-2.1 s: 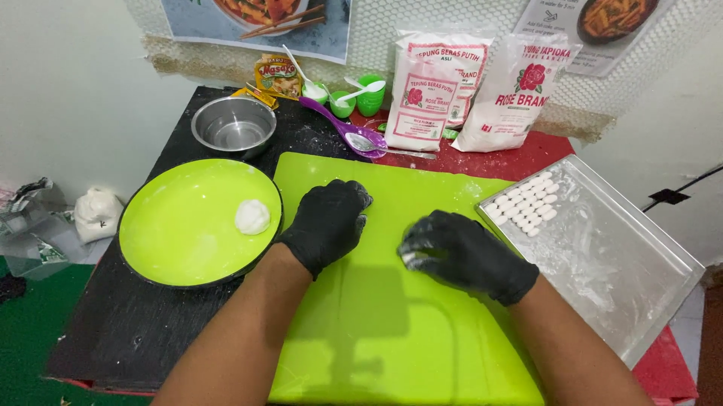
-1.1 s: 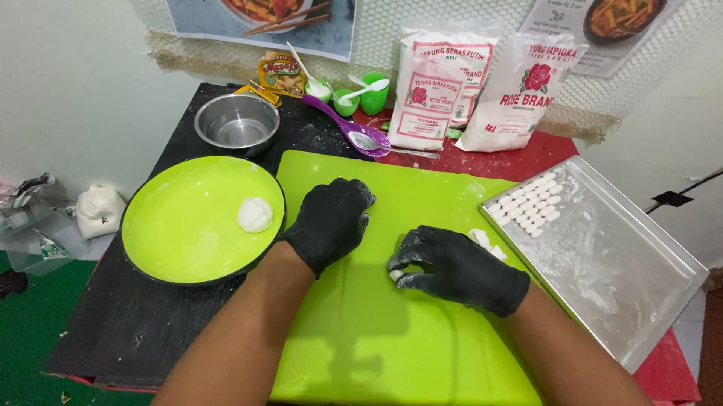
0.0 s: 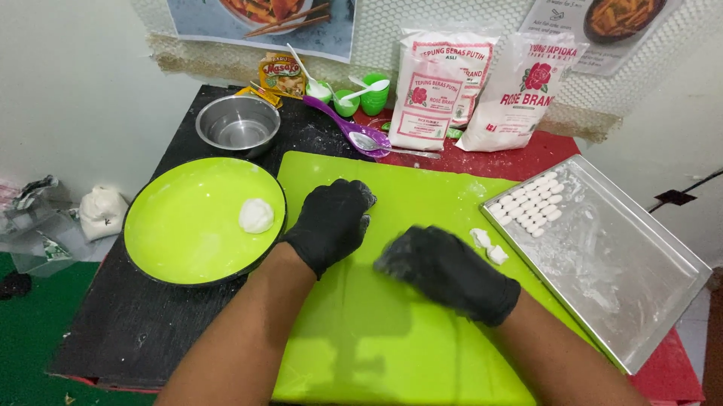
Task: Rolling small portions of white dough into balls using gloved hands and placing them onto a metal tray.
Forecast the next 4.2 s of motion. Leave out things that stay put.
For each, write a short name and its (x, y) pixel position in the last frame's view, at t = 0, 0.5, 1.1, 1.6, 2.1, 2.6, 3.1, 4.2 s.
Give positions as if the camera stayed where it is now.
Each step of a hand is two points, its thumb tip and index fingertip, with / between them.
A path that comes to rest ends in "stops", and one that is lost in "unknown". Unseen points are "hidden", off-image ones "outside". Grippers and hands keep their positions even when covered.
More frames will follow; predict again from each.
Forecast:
small white dough piece: hidden hidden (400, 250) (410, 236) (406, 238) (392, 275) hidden (406, 231)
right hand: (395, 259)/(392, 252) (396, 311)/(390, 299) (403, 257)/(396, 249) (413, 234)/(403, 229) (403, 241)/(401, 231) (390, 278)/(387, 271) (372, 308)/(373, 303) (423, 224)/(418, 214)

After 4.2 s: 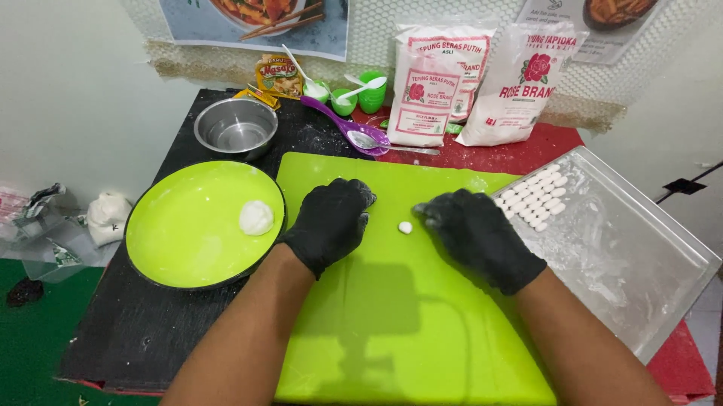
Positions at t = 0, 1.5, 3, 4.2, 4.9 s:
small white dough piece: (406, 228) hidden hidden (419, 240) (419, 225)
right hand: (422, 220)/(418, 211) (454, 203)/(449, 199) (417, 254)/(410, 247) (418, 248)/(420, 239) (427, 227)/(426, 224)

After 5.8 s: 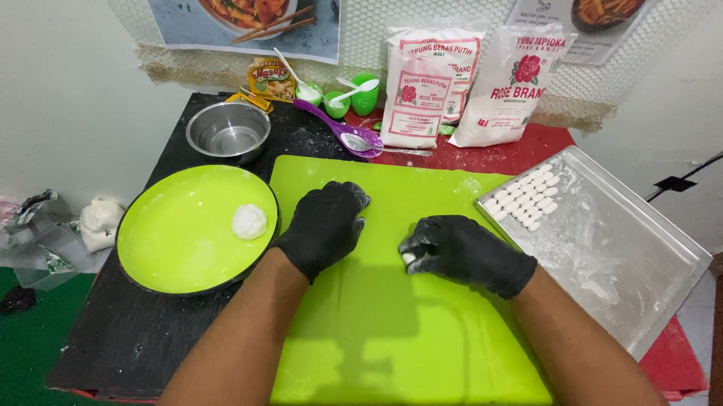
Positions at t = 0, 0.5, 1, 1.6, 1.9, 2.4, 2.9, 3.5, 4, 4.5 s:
small white dough piece: (408, 258) (401, 249) (402, 262) (407, 249) (414, 229) (405, 247) (406, 239) (430, 236) (457, 271) (459, 266)
right hand: (403, 269)/(410, 259) (396, 252)/(397, 244) (396, 267)/(395, 257) (400, 256)/(402, 245) (417, 232)/(414, 227) (398, 253)/(404, 244) (407, 243)/(404, 236) (430, 241)/(429, 232) (455, 279)/(457, 265) (455, 275)/(454, 262)

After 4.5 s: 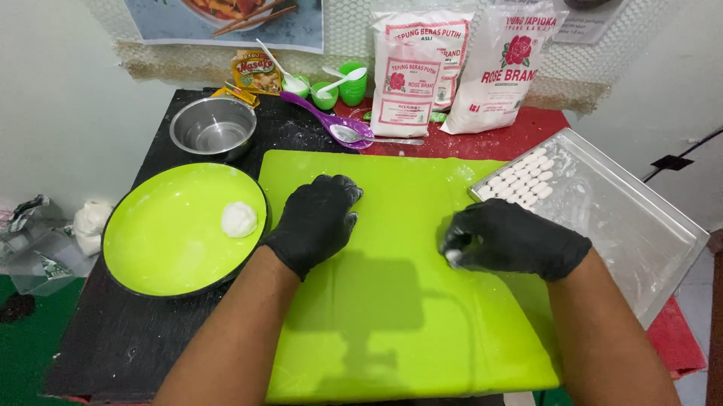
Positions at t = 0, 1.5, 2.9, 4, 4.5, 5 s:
small white dough piece: (453, 256) (405, 218) (402, 234) (457, 248) (421, 233) (413, 266)
right hand: (449, 265)/(449, 251) (406, 218)/(408, 216) (401, 238)/(402, 232) (457, 254)/(460, 244) (418, 230)/(421, 232) (406, 275)/(398, 261)

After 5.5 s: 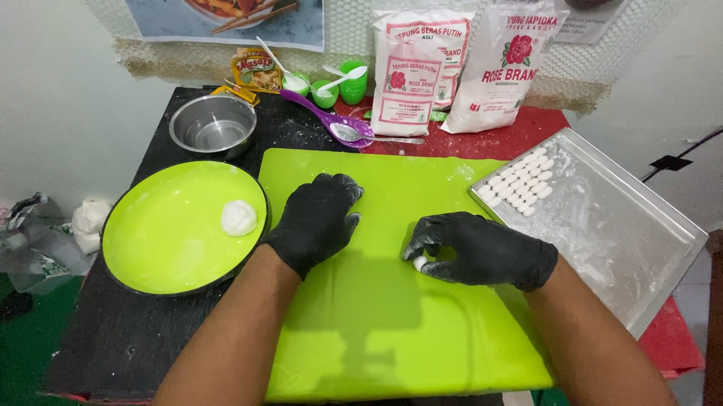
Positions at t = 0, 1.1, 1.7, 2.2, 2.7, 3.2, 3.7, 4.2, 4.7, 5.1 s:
small white dough piece: (420, 263) hidden (410, 234) (416, 214) (415, 218) (413, 223) (411, 229) (418, 221) (413, 230) (410, 237)
right hand: (414, 270)/(413, 261) (449, 300)/(445, 283) (407, 241)/(408, 235) (419, 217)/(417, 211) (421, 212)/(414, 206) (403, 233)/(405, 230) (401, 228)/(396, 223) (416, 220)/(403, 215) (420, 225)/(411, 211) (407, 243)/(403, 236)

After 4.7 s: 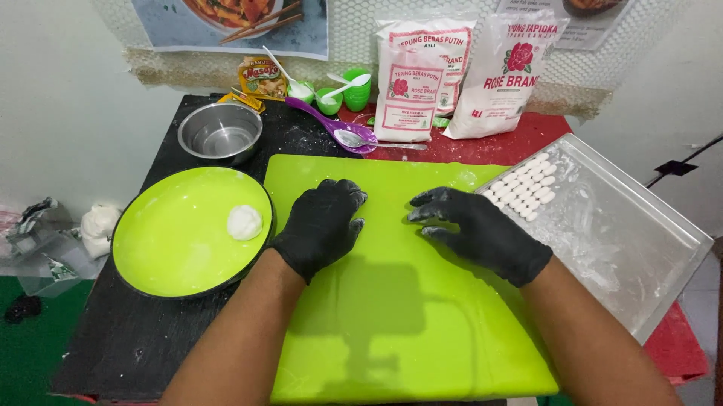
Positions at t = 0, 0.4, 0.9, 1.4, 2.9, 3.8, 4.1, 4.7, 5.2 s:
left hand: (365, 221)/(361, 196) (366, 222)/(363, 197) (365, 221)/(362, 197) (367, 222)/(362, 197) (366, 223)/(361, 196) (369, 222)/(364, 197) (416, 234)/(417, 222) (413, 227)/(412, 218) (407, 226)/(404, 220)
right hand: (422, 229)/(413, 215) (409, 247)/(405, 240) (404, 244)/(400, 239) (411, 283)/(413, 270) (423, 242)/(420, 234) (407, 241)/(400, 233) (414, 238)/(416, 213) (408, 231)/(409, 212) (405, 230)/(406, 212)

